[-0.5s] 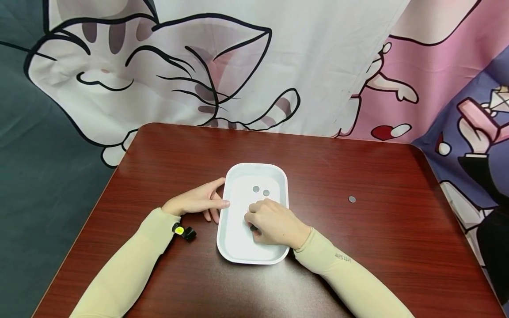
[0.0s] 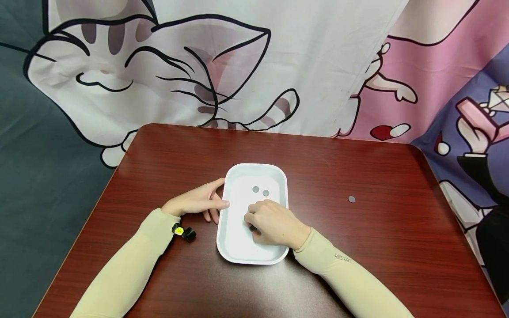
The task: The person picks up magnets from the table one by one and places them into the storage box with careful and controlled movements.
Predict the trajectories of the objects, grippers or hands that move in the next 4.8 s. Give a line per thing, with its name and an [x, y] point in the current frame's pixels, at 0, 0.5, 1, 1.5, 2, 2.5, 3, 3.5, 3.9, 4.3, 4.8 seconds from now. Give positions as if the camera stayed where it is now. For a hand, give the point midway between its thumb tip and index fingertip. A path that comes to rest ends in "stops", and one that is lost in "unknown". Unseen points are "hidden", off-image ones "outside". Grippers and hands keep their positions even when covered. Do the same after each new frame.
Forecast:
right hand: [255, 230] [253, 230] [245, 230] [241, 229] [247, 227] [265, 217] [294, 206] [323, 200] [340, 200] [350, 201] [354, 201]

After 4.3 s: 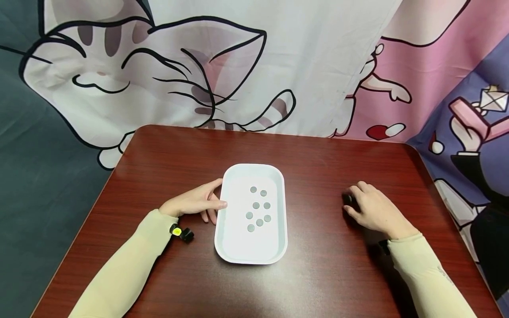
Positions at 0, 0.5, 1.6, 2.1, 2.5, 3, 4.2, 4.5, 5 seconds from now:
small round gray magnet: [349, 198] [350, 197] [341, 201] [310, 205] [284, 214] [268, 225] hidden hidden [261, 240]
right hand: [347, 200] [351, 200] [343, 203] [313, 207] [286, 216] [269, 227] [263, 241] [263, 240] [260, 238]

